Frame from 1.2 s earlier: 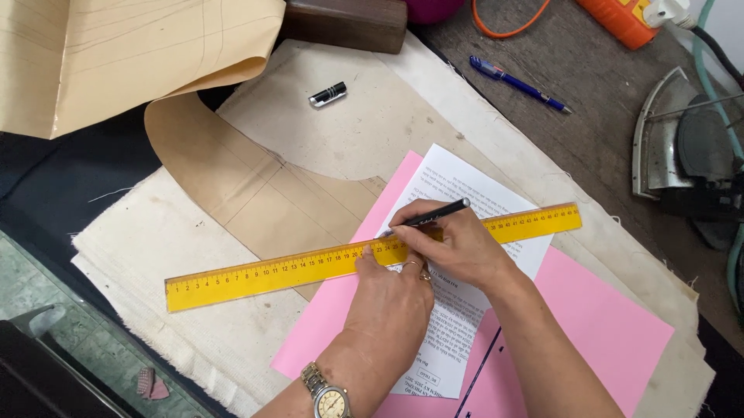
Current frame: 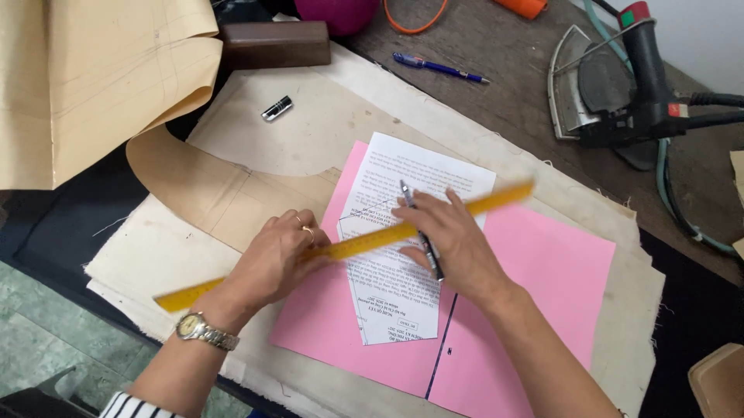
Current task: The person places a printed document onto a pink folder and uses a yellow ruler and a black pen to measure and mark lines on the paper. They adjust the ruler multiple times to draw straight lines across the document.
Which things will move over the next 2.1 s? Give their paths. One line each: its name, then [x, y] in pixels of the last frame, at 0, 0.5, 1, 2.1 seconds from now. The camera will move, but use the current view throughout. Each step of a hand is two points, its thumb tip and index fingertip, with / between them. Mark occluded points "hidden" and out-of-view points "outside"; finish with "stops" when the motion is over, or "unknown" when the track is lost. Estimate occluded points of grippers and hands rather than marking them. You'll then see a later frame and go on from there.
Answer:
yellow ruler: [355, 245] [473, 194] [476, 218] [236, 298]
black pen: [421, 232] [505, 224] [507, 243] [449, 257]
white printed paper: [401, 238] [406, 233] [406, 218] [367, 171]
left hand: [327, 263]/[322, 253] [351, 208]/[334, 184] [357, 199]/[343, 197] [293, 255]/[290, 251]
right hand: [403, 249]/[392, 213] [470, 223]/[487, 196] [474, 241]/[489, 212] [434, 249]/[429, 232]

